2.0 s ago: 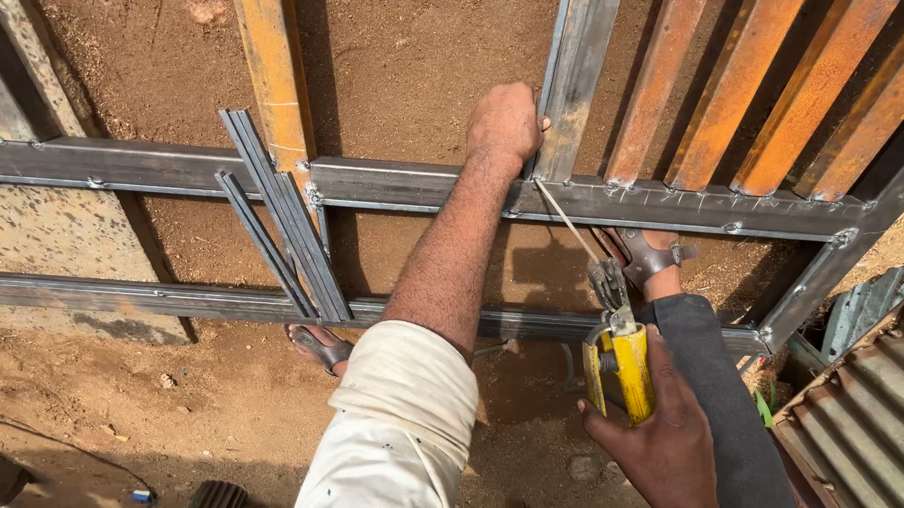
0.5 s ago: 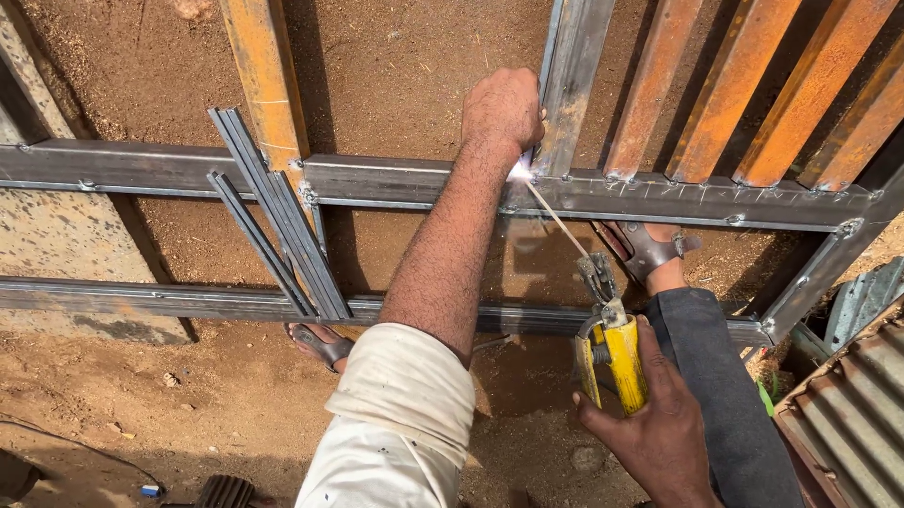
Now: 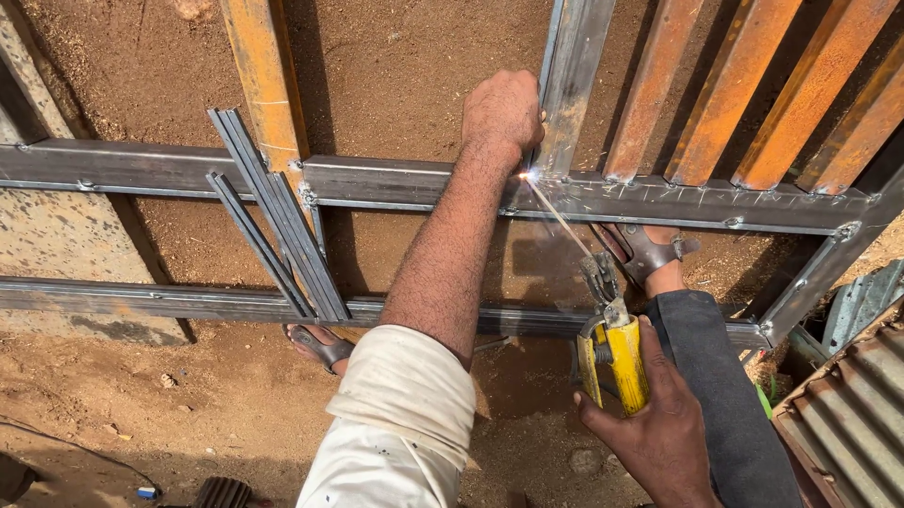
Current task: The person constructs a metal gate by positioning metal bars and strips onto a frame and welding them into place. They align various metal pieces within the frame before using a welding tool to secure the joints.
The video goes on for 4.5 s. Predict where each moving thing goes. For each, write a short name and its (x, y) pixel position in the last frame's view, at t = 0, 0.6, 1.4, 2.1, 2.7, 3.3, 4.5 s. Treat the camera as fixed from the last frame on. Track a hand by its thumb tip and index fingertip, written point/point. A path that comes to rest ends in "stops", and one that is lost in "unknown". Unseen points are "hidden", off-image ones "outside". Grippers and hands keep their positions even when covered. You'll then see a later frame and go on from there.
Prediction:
yellow welding electrode holder: (617, 347) (616, 346) (669, 333) (665, 308) (648, 200) (630, 187) (629, 187)
left hand: (536, 130)/(523, 106) (533, 126)/(524, 107) (533, 127)/(523, 108) (539, 98)/(534, 81) (507, 432)/(504, 414) (503, 402)/(501, 387) (505, 392)/(504, 382)
right hand: (576, 397)/(643, 314) (578, 397)/(644, 311) (612, 374)/(702, 307) (605, 353)/(712, 279) (590, 252)/(697, 169) (576, 236)/(675, 154) (574, 238)/(670, 153)

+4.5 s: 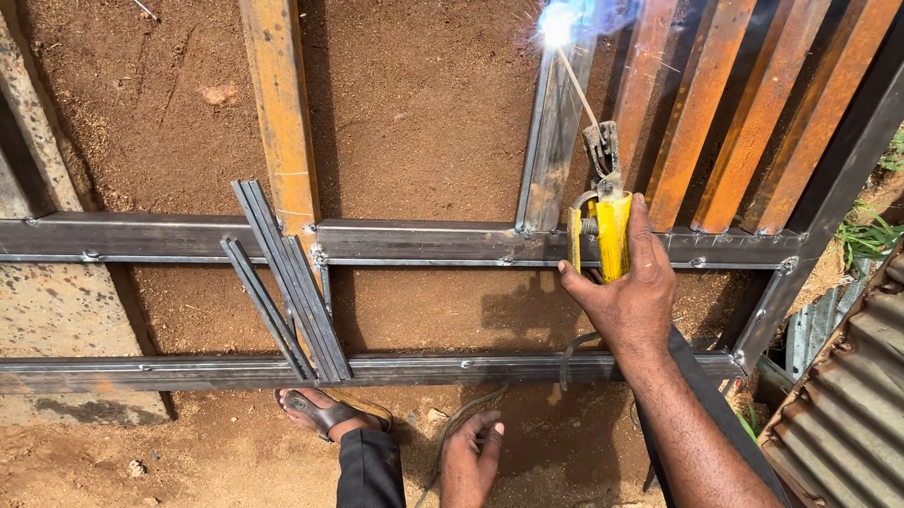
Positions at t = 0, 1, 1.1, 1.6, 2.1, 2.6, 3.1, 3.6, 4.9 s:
yellow welding electrode holder: (609, 222) (595, 310) (592, 311) (594, 307) (591, 306) (601, 316) (597, 371) (590, 354) (581, 330)
long thin steel strip: (299, 279) (299, 279) (299, 279) (299, 279) (299, 279) (299, 279) (299, 279) (292, 291) (286, 88)
left hand: (499, 426)/(496, 417) (501, 433)/(498, 419) (502, 432)/(499, 419) (505, 436)/(503, 421) (506, 434)/(503, 419) (500, 439)/(495, 421) (424, 412)/(422, 398) (304, 312)/(291, 307) (313, 141)/(295, 131)
right hand: (563, 268)/(642, 193) (556, 353)/(623, 289) (553, 353)/(620, 289) (551, 349)/(618, 287) (549, 348)/(615, 284) (563, 353)/(625, 300) (566, 397)/(595, 343) (552, 378)/(592, 323) (541, 358)/(591, 301)

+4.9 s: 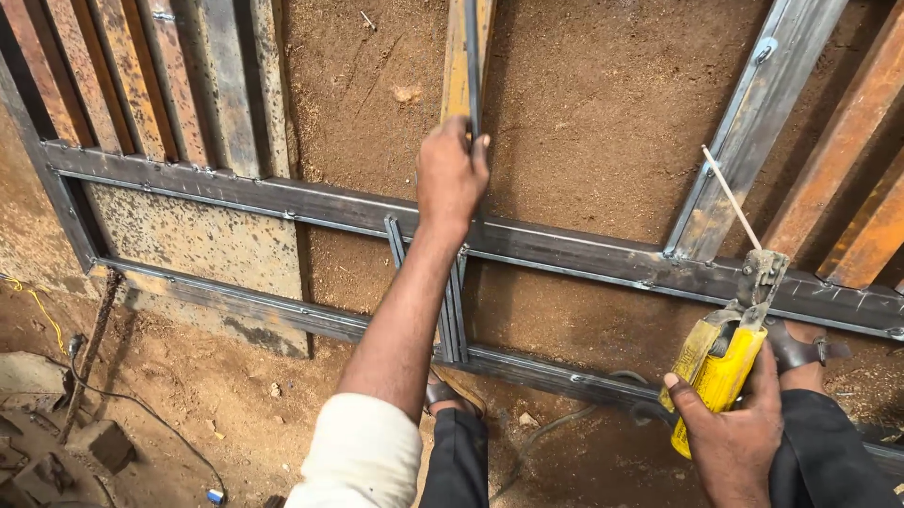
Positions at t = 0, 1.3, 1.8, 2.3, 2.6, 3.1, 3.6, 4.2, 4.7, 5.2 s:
yellow welding electrode holder: (725, 360) (734, 349) (729, 335) (718, 325) (685, 227) (602, 41) (589, 37) (592, 37) (595, 35) (599, 34)
long thin steel strip: (473, 92) (495, 34) (490, 24) (487, 34) (486, 32) (483, 26) stops
left hand: (481, 139)/(467, 129) (474, 106)/(483, 42) (475, 104)/(473, 46) (479, 101)/(476, 42) (493, 96)/(473, 41) (480, 99)/(478, 37) (480, 101)/(475, 36) (481, 93)/(474, 31) stops
right hand: (672, 379)/(742, 331) (679, 363)/(745, 317) (674, 368)/(754, 310) (664, 362)/(747, 296) (639, 292)/(725, 195) (567, 122)/(635, 4) (555, 115)/outside (557, 116)/outside stops

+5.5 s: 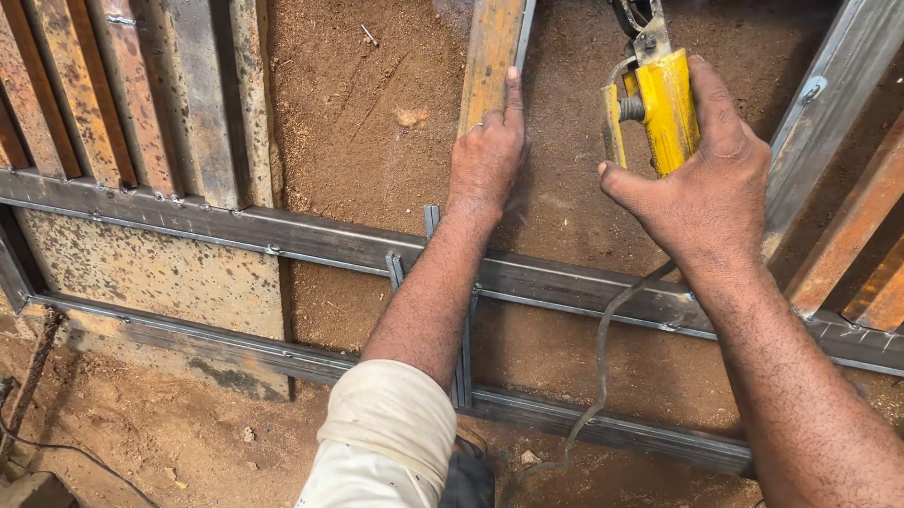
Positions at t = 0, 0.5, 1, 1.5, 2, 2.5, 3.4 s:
yellow welding electrode holder: (662, 96) (657, 95) (757, 384) (604, 404) (585, 392) (582, 388) (587, 385)
long thin steel strip: (518, 68) (519, 67) (513, 73) (502, 153) stops
left hand: (510, 130)/(505, 67) (517, 130)/(504, 69) (501, 143)/(504, 77) (514, 151)/(508, 114) stops
right hand: (605, 169)/(693, 61) (605, 170)/(688, 62) (706, 422)/(783, 347) (591, 470)/(628, 378) (564, 449)/(601, 359) (562, 445)/(599, 357) (570, 443)/(603, 355)

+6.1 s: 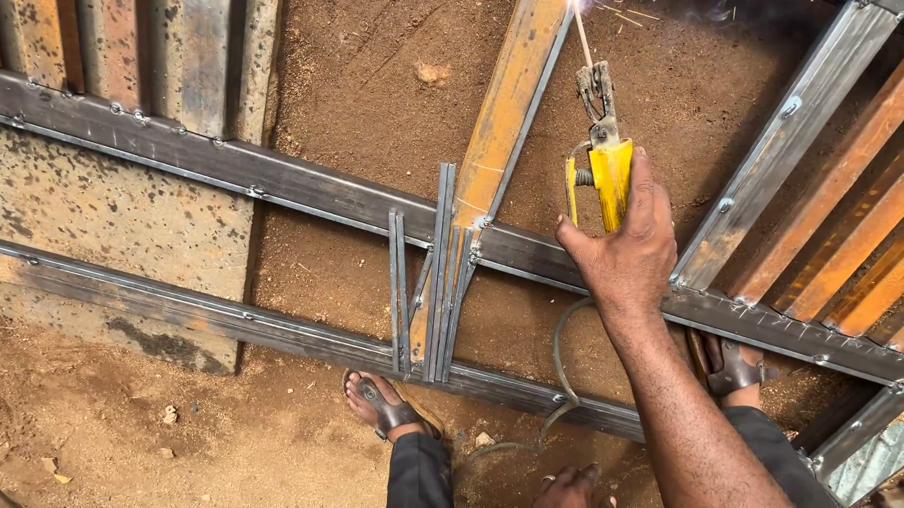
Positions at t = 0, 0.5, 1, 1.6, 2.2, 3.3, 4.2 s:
yellow welding electrode holder: (606, 169) (608, 165) (609, 162) (617, 206) (572, 262) stops
right hand: (567, 224)/(643, 149) (567, 221)/(644, 144) (566, 217)/(644, 139) (580, 254)/(654, 179) (544, 312)/(601, 240) (544, 312)/(599, 241) (551, 311)/(599, 239)

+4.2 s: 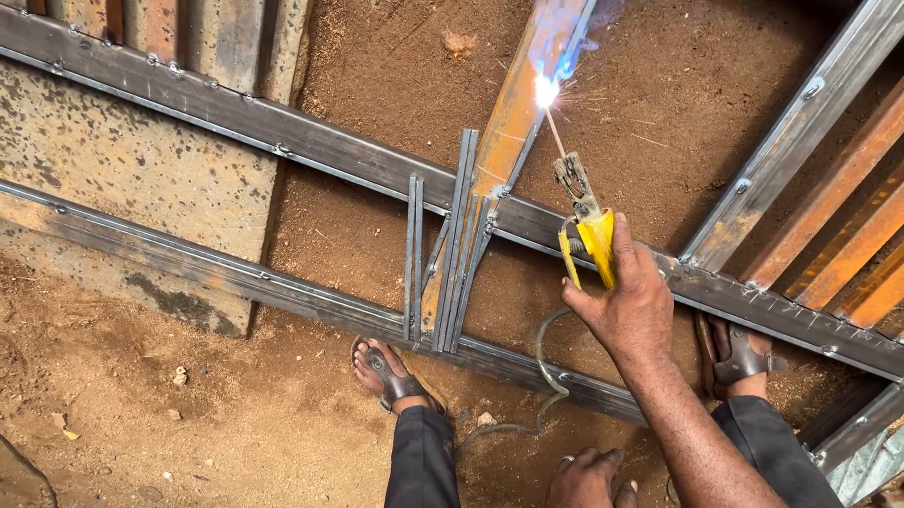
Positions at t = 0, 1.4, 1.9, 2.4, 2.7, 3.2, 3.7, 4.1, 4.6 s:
yellow welding electrode holder: (595, 236) (821, 387) (834, 377) (834, 374) (823, 369) (831, 366) (828, 364) (817, 362) (810, 358)
short thin steel strip: (469, 275) (505, 279) (592, 215) (625, 224) (608, 216) (609, 215) (614, 216) (605, 214) (592, 211)
left hand: (628, 488)/(612, 453) (481, 306)/(476, 295) (593, 226)/(581, 219) (614, 232)/(608, 223) (600, 231)/(595, 222) (601, 225)/(594, 215) (601, 222)/(593, 213) (594, 224)/(595, 214) (584, 225)/(584, 212)
right hand: (569, 286)/(623, 211) (772, 410)/(836, 369) (786, 398)/(841, 360) (783, 391)/(840, 348) (779, 392)/(832, 349) (783, 384)/(837, 345) (778, 382)/(836, 339) (772, 383)/(823, 340) (763, 377)/(821, 336)

